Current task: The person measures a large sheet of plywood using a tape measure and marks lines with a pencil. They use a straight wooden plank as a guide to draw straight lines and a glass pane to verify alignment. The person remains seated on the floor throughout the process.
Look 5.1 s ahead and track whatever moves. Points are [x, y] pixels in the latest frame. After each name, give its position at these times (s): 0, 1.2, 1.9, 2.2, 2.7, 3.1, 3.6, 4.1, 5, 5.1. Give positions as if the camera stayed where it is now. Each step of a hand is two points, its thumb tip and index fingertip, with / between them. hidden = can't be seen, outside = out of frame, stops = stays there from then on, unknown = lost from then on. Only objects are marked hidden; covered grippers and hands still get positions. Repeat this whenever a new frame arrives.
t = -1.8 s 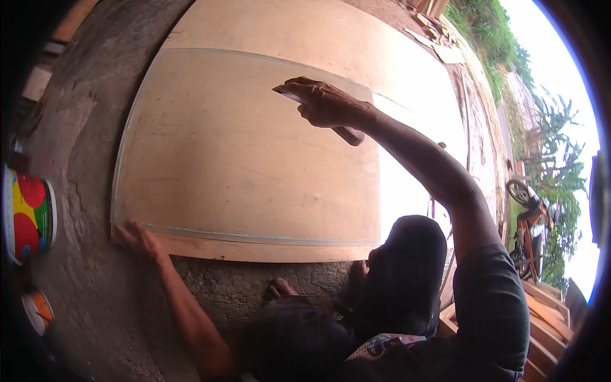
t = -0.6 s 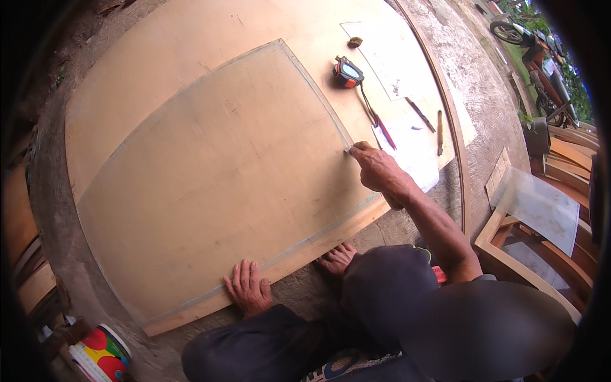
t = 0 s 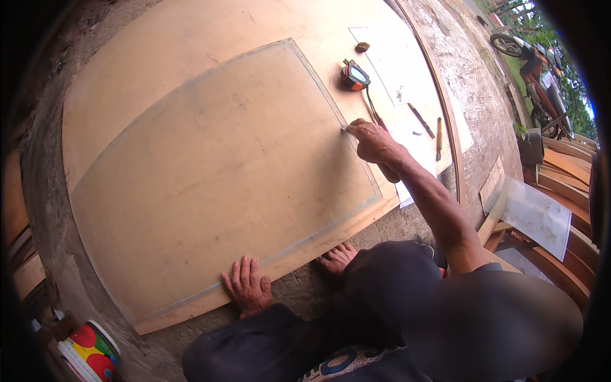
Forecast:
metal scraper with wooden handle: [372, 155] [377, 155] [384, 158] [385, 155] [372, 144] [372, 141] [373, 143] [372, 147] [383, 143] [381, 144]
right hand: [368, 150]/[352, 136] [376, 150]/[354, 140] [382, 148]/[357, 137] [381, 148]/[358, 136] [364, 136]/[348, 125] [362, 131]/[349, 126] [363, 132]/[348, 126] [359, 136]/[343, 127] [381, 150]/[366, 136] [381, 152]/[366, 137]

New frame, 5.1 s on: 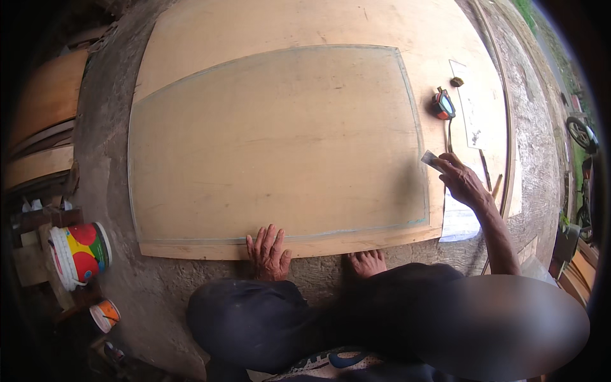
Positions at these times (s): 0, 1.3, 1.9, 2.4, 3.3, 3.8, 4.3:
metal scraper with wooden handle: [446, 172] [395, 259] stops
long wooden plank: [509, 115] [509, 115] [552, 171] hidden [383, 118] [319, 178] [312, 214]
red pen: [452, 160] [452, 160] [452, 160] [452, 160] [452, 160] [451, 161] [490, 183]
left hand: [289, 251]/[281, 232] [225, 182]/[220, 168] [216, 163]/[211, 150] [210, 171]/[204, 157] [295, 5]/[298, 24] [224, 94]/[224, 105] [199, 138]/[201, 147]
right hand: [443, 180]/[436, 161] [481, 221]/[491, 212] [490, 250]/[501, 234] [496, 249]/[494, 243] [457, 274]/[452, 262] [452, 171]/[457, 169] [480, 186]/[492, 186]

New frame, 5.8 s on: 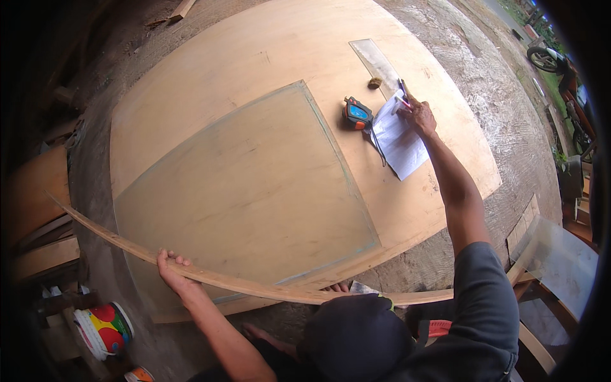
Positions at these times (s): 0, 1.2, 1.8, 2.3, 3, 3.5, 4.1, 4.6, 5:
long wooden plank: [263, 290] [243, 253] [257, 236] [241, 238] [250, 228] [239, 233] [249, 240] [293, 232] [294, 225]
red pen: [405, 104] [345, 228] [336, 213] [358, 202] [381, 193] [376, 198] [379, 205] [374, 212] [369, 202]
white sheet of paper with notes: [399, 138] [397, 118] stops
left hand: [161, 250]/[163, 251] [215, 240]/[224, 245] [200, 248]/[221, 249] [202, 241]/[204, 251] [216, 230]/[218, 237] [201, 236]/[199, 250] [206, 258]/[191, 271] [172, 251]/[164, 273] [174, 250]/[160, 268]
right hand: [398, 111]/[405, 93] [349, 234]/[323, 228] [340, 216]/[339, 210] [358, 209]/[352, 201] [382, 190]/[374, 183] [380, 191]/[371, 185] [384, 213]/[368, 186] [378, 217]/[370, 193] [373, 207]/[367, 184]

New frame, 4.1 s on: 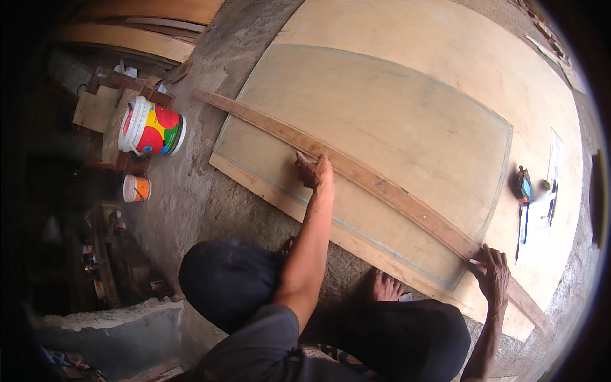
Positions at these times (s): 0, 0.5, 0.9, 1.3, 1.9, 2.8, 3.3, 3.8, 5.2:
long wooden plank: [377, 185] [413, 216] [416, 211] [417, 212] [418, 208] [400, 210] [408, 201] [399, 199] [368, 176]
red pen: [476, 263] [470, 264] [474, 254] [485, 262] [484, 257] [518, 245] [475, 258] [475, 265] [480, 251]
left hand: [319, 159]/[293, 155] [296, 126]/[265, 135] [295, 126]/[265, 128] [291, 123]/[267, 125] [292, 126]/[267, 126] [297, 127]/[269, 129] [298, 130]/[268, 128] [298, 136]/[267, 132] [292, 128]/[263, 129]
right hand: [472, 271]/[485, 244] [468, 269]/[480, 249] [472, 260]/[484, 242] [483, 263]/[496, 249] [484, 261]/[497, 242] [520, 248]/[525, 246] [473, 263]/[484, 236] [478, 266]/[487, 238] [480, 255]/[487, 228]

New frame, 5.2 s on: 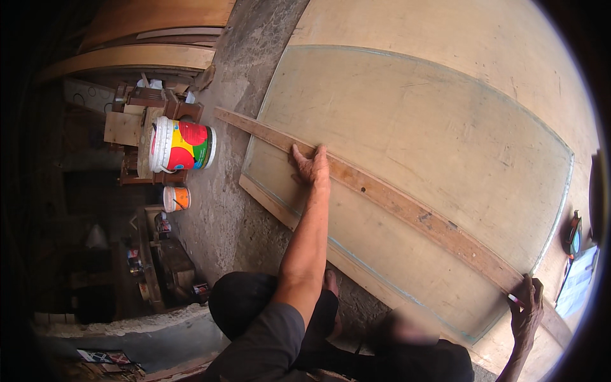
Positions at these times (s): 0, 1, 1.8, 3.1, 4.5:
long wooden plank: [406, 209] [423, 221] [415, 213] [434, 226] [434, 226]

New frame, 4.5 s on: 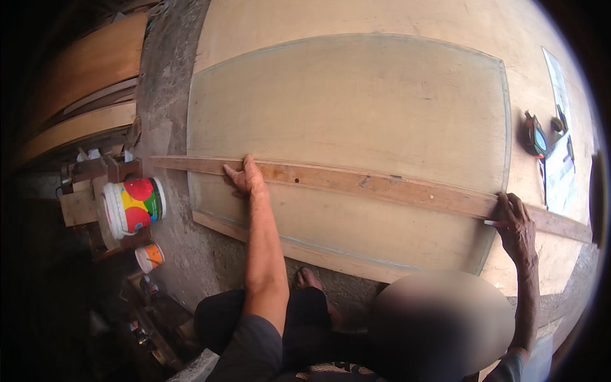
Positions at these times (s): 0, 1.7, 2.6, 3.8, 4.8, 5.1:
long wooden plank: [382, 186] [395, 191] [436, 182] [408, 169] [351, 171] [333, 171]
red pen: [494, 223] [496, 226] [541, 217] [553, 231] [529, 216] [520, 211]
brass glass cutter: hidden [572, 152] [572, 152] [572, 152] [471, 107] [308, 148]
left hand: [247, 156]/[224, 167] [245, 159]/[223, 166] [226, 145]/[213, 159] [218, 165]/[204, 154] [266, 168]/[233, 160] [271, 170]/[232, 163]
right hand: [498, 226]/[500, 194] [496, 228]/[500, 196] [529, 198]/[527, 194] [540, 195]/[540, 191] [468, 99]/[466, 95] [321, 152]/[306, 148]

